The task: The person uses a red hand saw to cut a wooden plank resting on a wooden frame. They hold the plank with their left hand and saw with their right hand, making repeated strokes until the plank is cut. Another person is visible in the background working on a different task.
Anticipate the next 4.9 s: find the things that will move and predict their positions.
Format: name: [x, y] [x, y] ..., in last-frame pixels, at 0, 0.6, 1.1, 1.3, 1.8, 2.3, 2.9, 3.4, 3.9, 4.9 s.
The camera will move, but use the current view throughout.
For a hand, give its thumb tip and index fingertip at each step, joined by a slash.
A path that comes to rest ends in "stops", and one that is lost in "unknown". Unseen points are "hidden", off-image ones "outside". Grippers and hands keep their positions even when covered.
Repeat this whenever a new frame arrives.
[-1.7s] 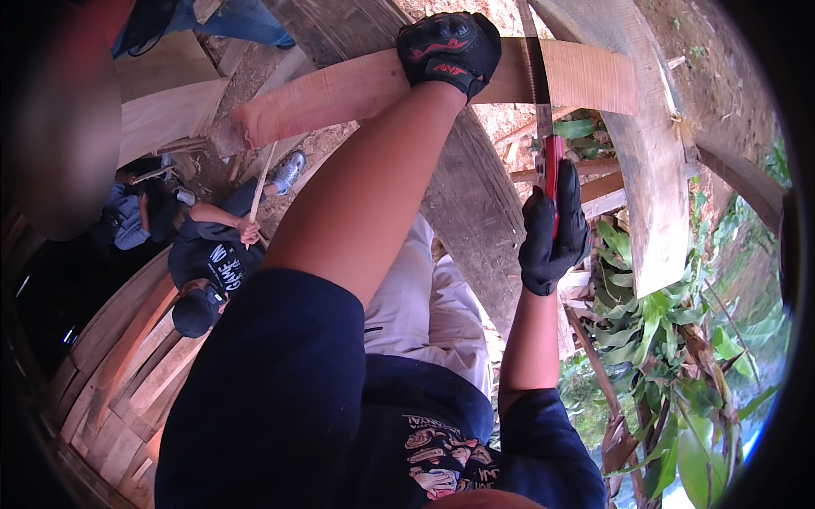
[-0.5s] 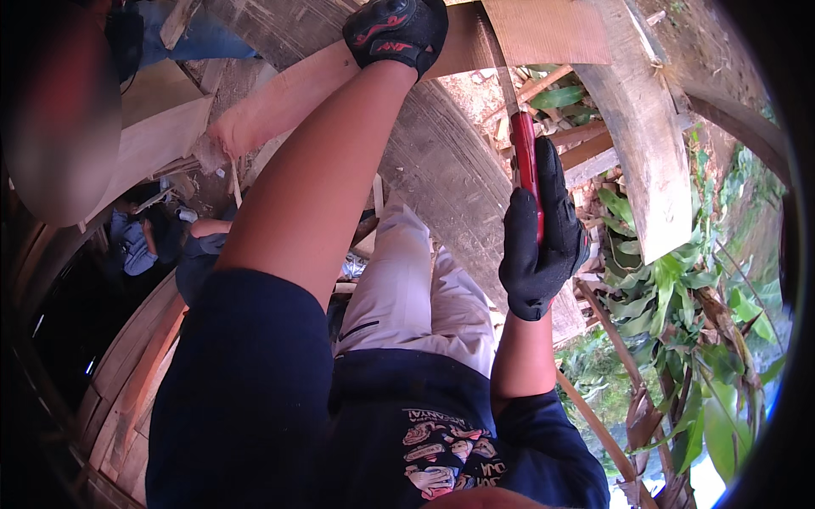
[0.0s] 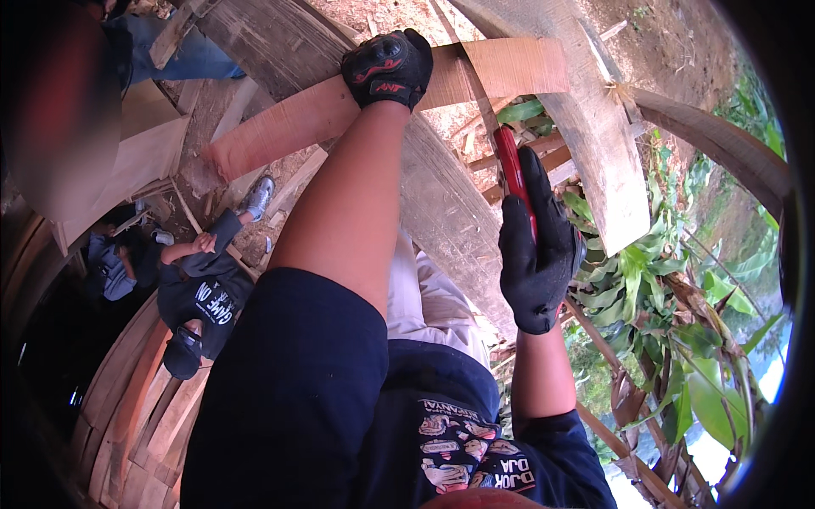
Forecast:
red-handled hand saw: [499, 130] [540, 199] [477, 57] [542, 156] [460, 22] [437, 16] [466, 50] [471, 48] [467, 44] [482, 55]
reddish wooden plank: [363, 92] [351, 118] [350, 118] [352, 118] [351, 122] [345, 128] [396, 84] [412, 64] [424, 71] [349, 99]
left hand: [406, 35]/[397, 55] [418, 46]/[411, 73] [422, 54]/[415, 78] [421, 53]/[416, 78] [419, 55]/[413, 78] [427, 59]/[422, 81] [418, 65]/[397, 74] [421, 62]/[399, 56] [421, 72]/[398, 60] [411, 34]/[396, 53]
right hand: [513, 215]/[528, 167] [560, 283]/[578, 228] [512, 118]/[520, 87] [580, 253]/[580, 179] [491, 71]/[484, 34] [470, 44]/[475, 22] [447, 110]/[471, 63] [435, 95]/[445, 62] [425, 95]/[447, 59] [498, 101]/[503, 69]

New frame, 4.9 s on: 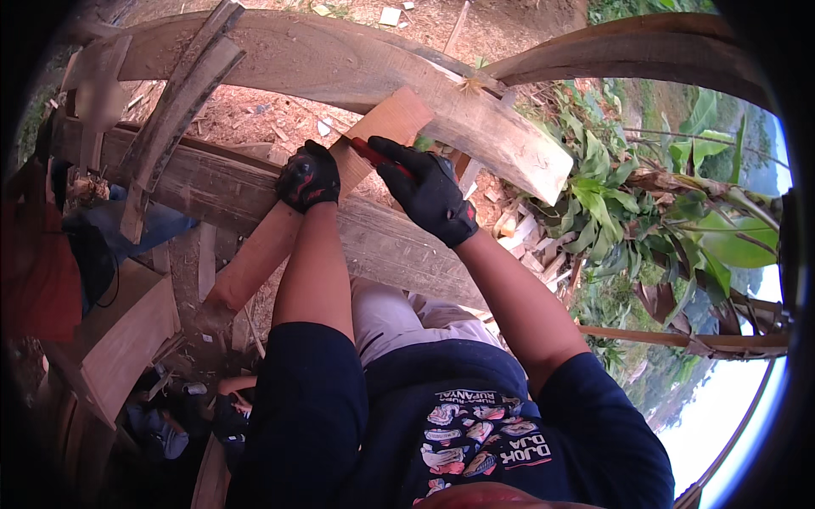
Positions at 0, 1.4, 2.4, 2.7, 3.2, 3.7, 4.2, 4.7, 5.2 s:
red-handled hand saw: [357, 145] [428, 209] [389, 189] [428, 215] [444, 239] [398, 212] [377, 194] [386, 204] [410, 213]
reddish wooden plank: [295, 214] [302, 234] [299, 229] [297, 232] [293, 235] [309, 194] [305, 194] [310, 204] [307, 201]
left hand: [310, 143]/[308, 161] [306, 157]/[307, 170] [306, 172]/[303, 174] [296, 160]/[298, 172] [295, 168]/[293, 175] [286, 166]/[283, 182] stops
right hand: [383, 170]/[376, 143] [458, 237]/[447, 209] [424, 220]/[412, 193] [455, 246]/[446, 221] [472, 270]/[462, 247] [435, 257]/[423, 227] [401, 238]/[396, 205] [412, 246]/[400, 213] [443, 252]/[434, 225]

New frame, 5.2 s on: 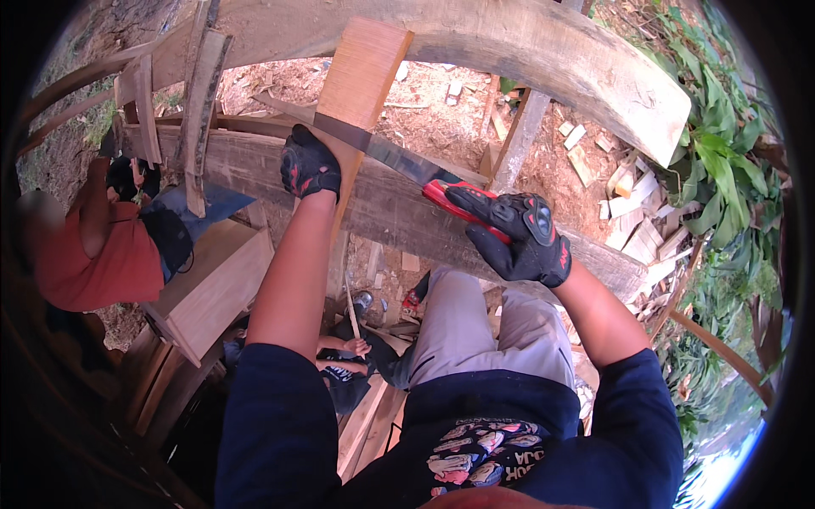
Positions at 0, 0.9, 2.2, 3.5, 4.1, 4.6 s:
red-handled hand saw: [423, 176] [409, 176] [319, 138] [345, 123] [433, 183] [413, 232]
reddish wooden plank: [336, 159] [338, 155] [331, 175] [356, 175] [350, 206] [363, 211]
left hand: [297, 125]/[309, 140] [303, 124]/[311, 139] [317, 125]/[324, 138] [366, 145]/[344, 127] [408, 165]/[383, 136] [417, 162]/[401, 145]
right hand: [479, 231]/[454, 193] [471, 241]/[443, 193] [368, 186]/[335, 138] [370, 156]/[373, 116] [454, 230]/[472, 188] [444, 317]/[476, 248]

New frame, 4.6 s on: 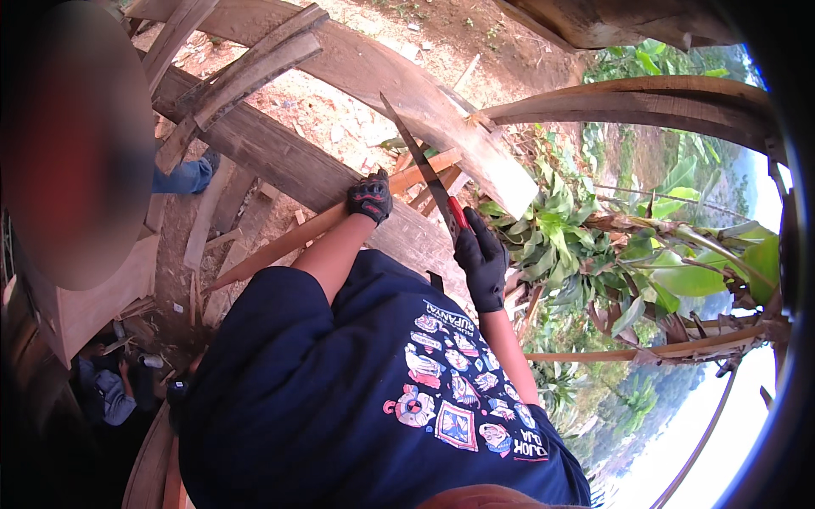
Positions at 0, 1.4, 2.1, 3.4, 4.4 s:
red-handled hand saw: [447, 204] [405, 162] [447, 210] [423, 175] [416, 197]
right hand: [461, 235]/[467, 215] [421, 185]/[415, 168] [469, 247]/[465, 218] [447, 193]/[440, 174] [423, 233]/[431, 208]

